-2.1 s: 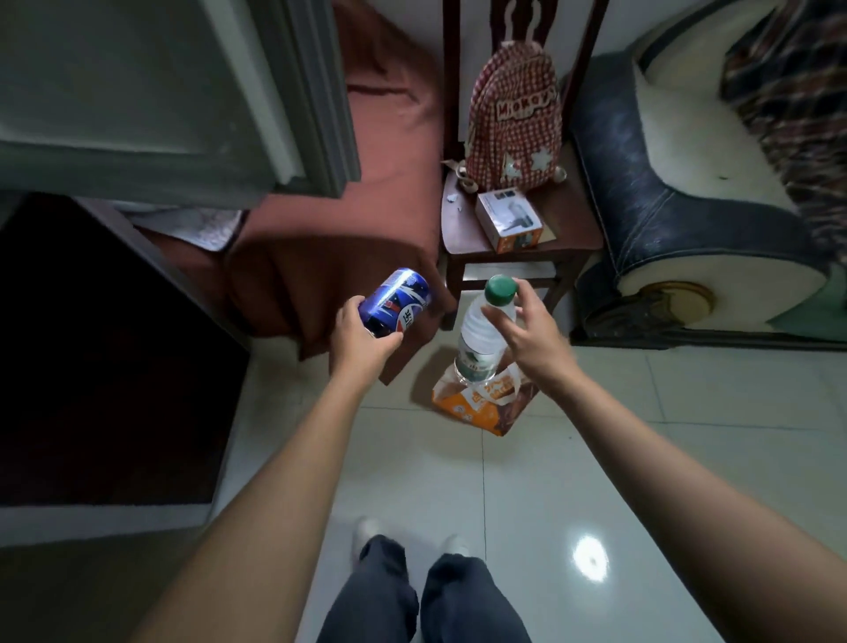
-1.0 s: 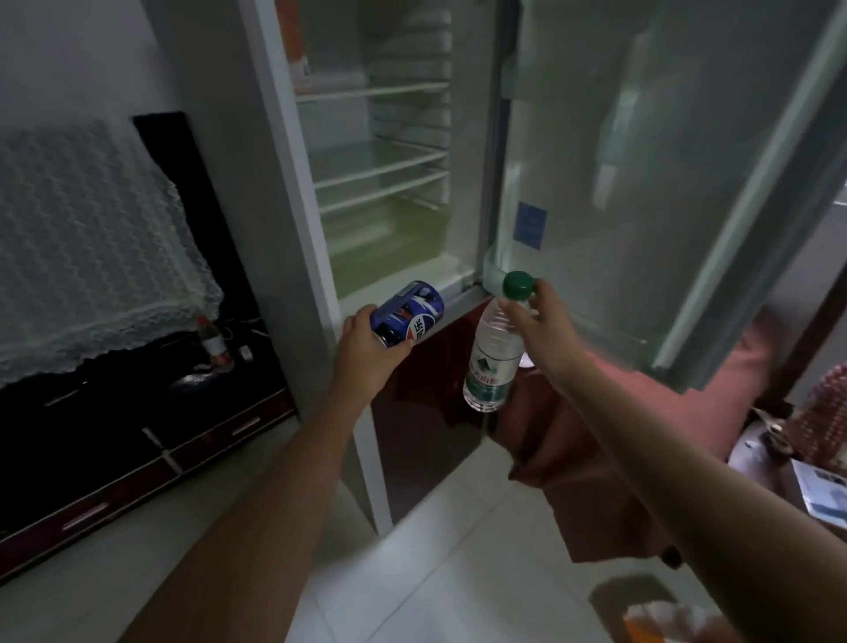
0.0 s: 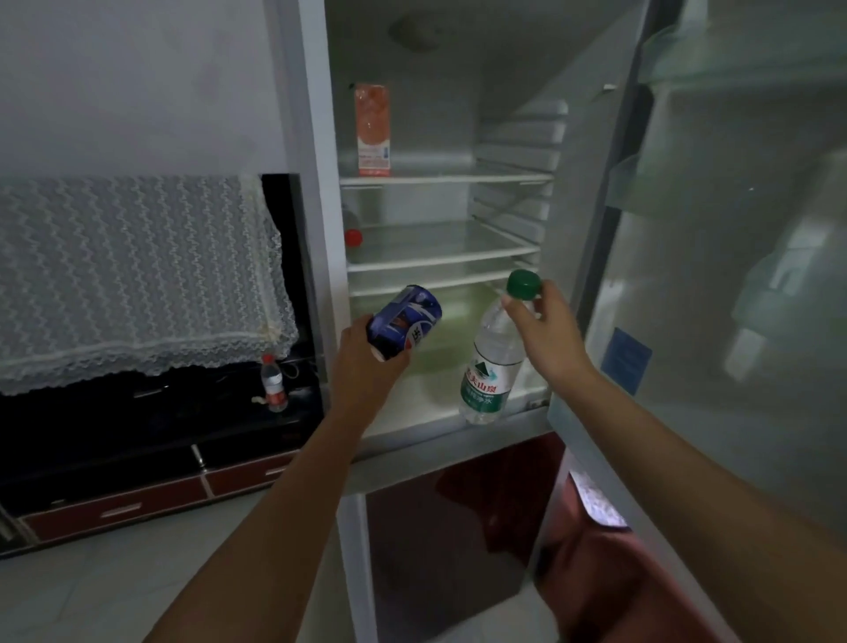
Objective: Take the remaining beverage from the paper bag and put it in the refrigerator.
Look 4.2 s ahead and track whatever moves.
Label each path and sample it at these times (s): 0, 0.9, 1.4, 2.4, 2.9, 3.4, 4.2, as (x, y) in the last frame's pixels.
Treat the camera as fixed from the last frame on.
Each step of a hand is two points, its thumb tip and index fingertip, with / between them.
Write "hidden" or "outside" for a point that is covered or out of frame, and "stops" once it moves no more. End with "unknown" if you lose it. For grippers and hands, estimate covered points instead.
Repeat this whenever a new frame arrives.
blue Pepsi can: (404, 321) (400, 240) (394, 240) (394, 241) (393, 240) (392, 240) (426, 228)
green-capped water bottle: (496, 354) (482, 203) (447, 215) (384, 213) (376, 218) (380, 214) (392, 219)
left hand: (409, 348)/(381, 320) (406, 260)/(389, 232) (400, 255)/(373, 233) (400, 258)/(376, 234) (401, 258)/(376, 233) (401, 257)/(373, 233) (433, 246)/(400, 199)
right hand: (507, 291)/(514, 279) (503, 174)/(509, 168) (462, 208)/(473, 199) (408, 215)/(401, 219) (384, 211)/(378, 217) (394, 214)/(388, 221) (436, 243)/(433, 198)

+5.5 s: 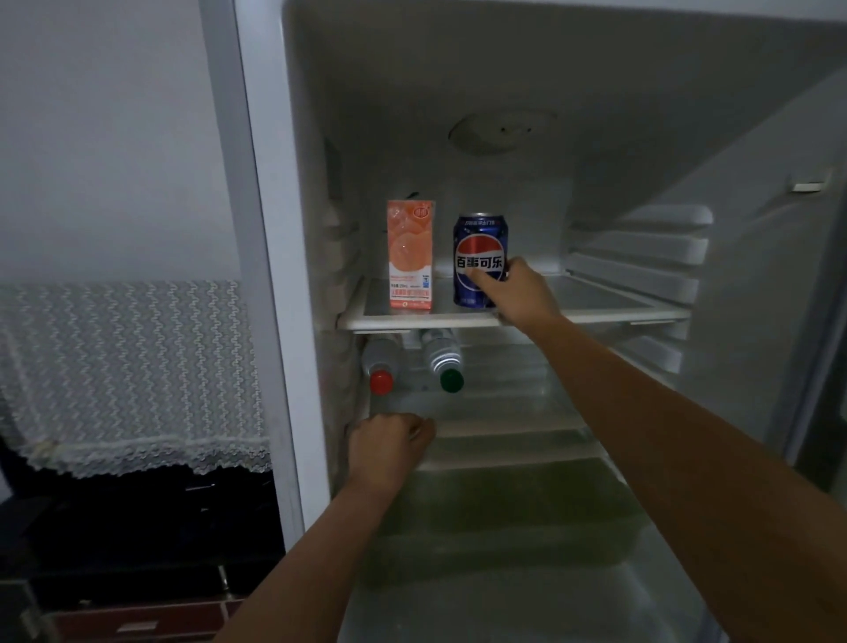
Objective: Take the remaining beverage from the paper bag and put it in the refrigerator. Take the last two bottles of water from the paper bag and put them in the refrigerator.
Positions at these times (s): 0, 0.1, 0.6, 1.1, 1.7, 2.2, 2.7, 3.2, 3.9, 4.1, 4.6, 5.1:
blue Pepsi can: (480, 260) (478, 260) (466, 258) (466, 258) (463, 262) (463, 262) hidden hidden hidden hidden hidden hidden
left hand: (430, 412)/(420, 426) (431, 408)/(417, 430) (431, 399)/(408, 427) (430, 402)/(410, 432) (431, 450)/(417, 439) (507, 620)/(517, 572) outside unknown
right hand: (467, 268)/(492, 271) (465, 268)/(493, 266) (454, 271)/(480, 263) (478, 271)/(498, 261) (534, 412)/(541, 384) outside unknown

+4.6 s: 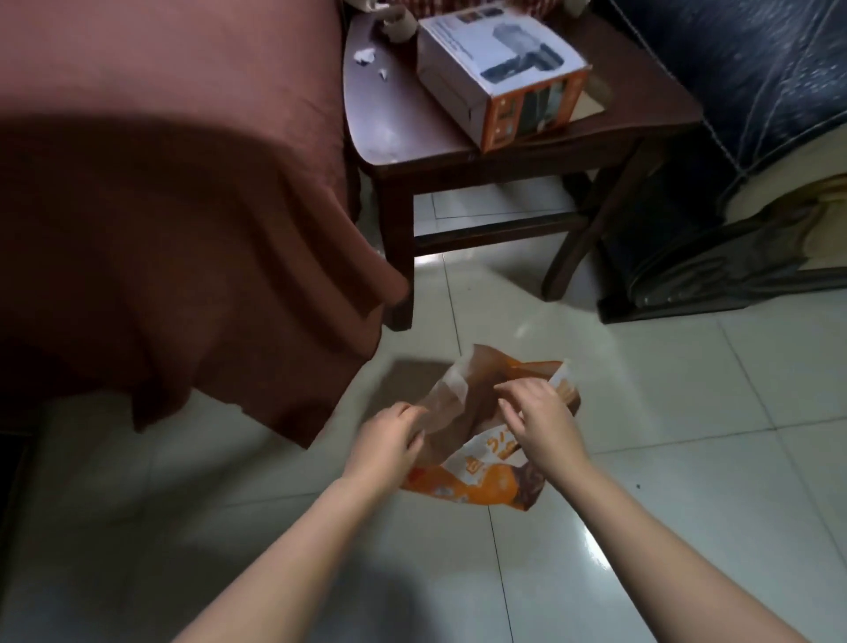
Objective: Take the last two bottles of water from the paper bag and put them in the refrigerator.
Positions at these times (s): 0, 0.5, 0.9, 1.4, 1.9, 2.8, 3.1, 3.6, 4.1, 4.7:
red-capped water bottle: hidden hidden hidden (456, 465) (405, 440) (410, 460) (412, 462) (403, 468) (294, 557) hidden
white-capped water bottle: hidden hidden hidden hidden hidden hidden hidden (458, 451) (505, 457) hidden
orange and white paper bag: (483, 431) (489, 437) (489, 443) (487, 444) (485, 446) (478, 452) (474, 462) (446, 530) stops
left hand: (421, 426)/(428, 405) (441, 466)/(437, 445) (459, 482)/(439, 472) (454, 466)/(432, 465) (402, 440)/(380, 436) (387, 457)/(385, 451) (390, 450)/(390, 448) (388, 460)/(395, 451) (244, 529)/(294, 413) unknown
right hand: (500, 401)/(496, 390) (514, 442)/(500, 424) (512, 467)/(506, 462) (492, 464)/(494, 448) (479, 454)/(472, 434) (454, 457)/(454, 432) (461, 450)/(447, 434) (468, 461)/(458, 432) (546, 469)/(511, 357) unknown

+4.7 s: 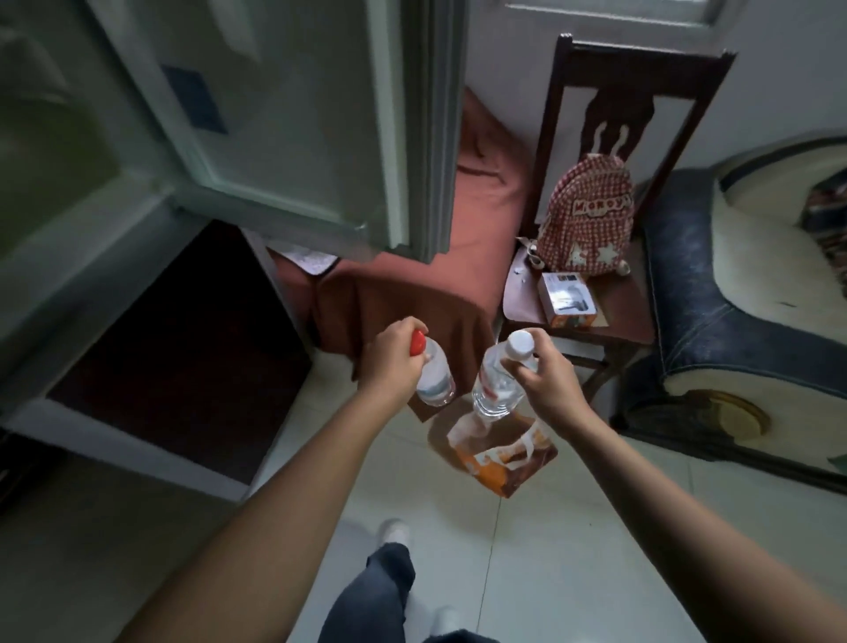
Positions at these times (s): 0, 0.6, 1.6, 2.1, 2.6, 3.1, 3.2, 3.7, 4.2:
red-capped water bottle: (431, 371) (140, 311) outside outside outside outside outside stops
white-capped water bottle: (502, 378) (236, 292) outside outside outside outside outside outside outside
left hand: (427, 350)/(425, 329) (86, 296)/(76, 281) outside outside outside outside outside outside outside
right hand: (501, 359)/(509, 342) (234, 255)/(238, 231) outside outside outside outside outside outside outside

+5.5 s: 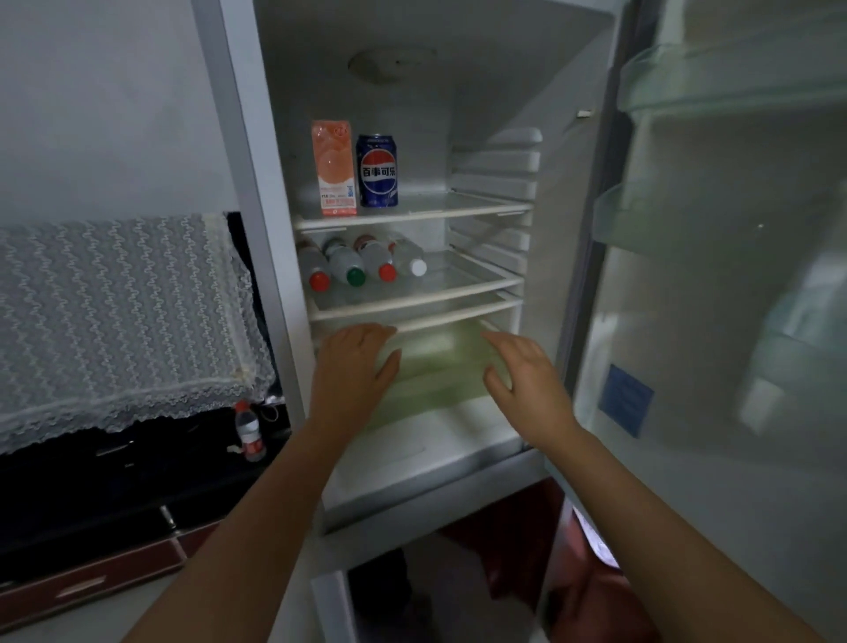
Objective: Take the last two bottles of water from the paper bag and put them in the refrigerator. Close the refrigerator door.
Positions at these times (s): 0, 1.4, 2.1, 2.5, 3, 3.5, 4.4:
upper refrigerator door: (728, 278) (728, 278) (727, 300) (659, 323) (560, 315) (511, 274) (506, 237)
left hand: (395, 352)/(388, 342) outside outside outside outside (540, 557)/(502, 397) (279, 342)/(207, 246)

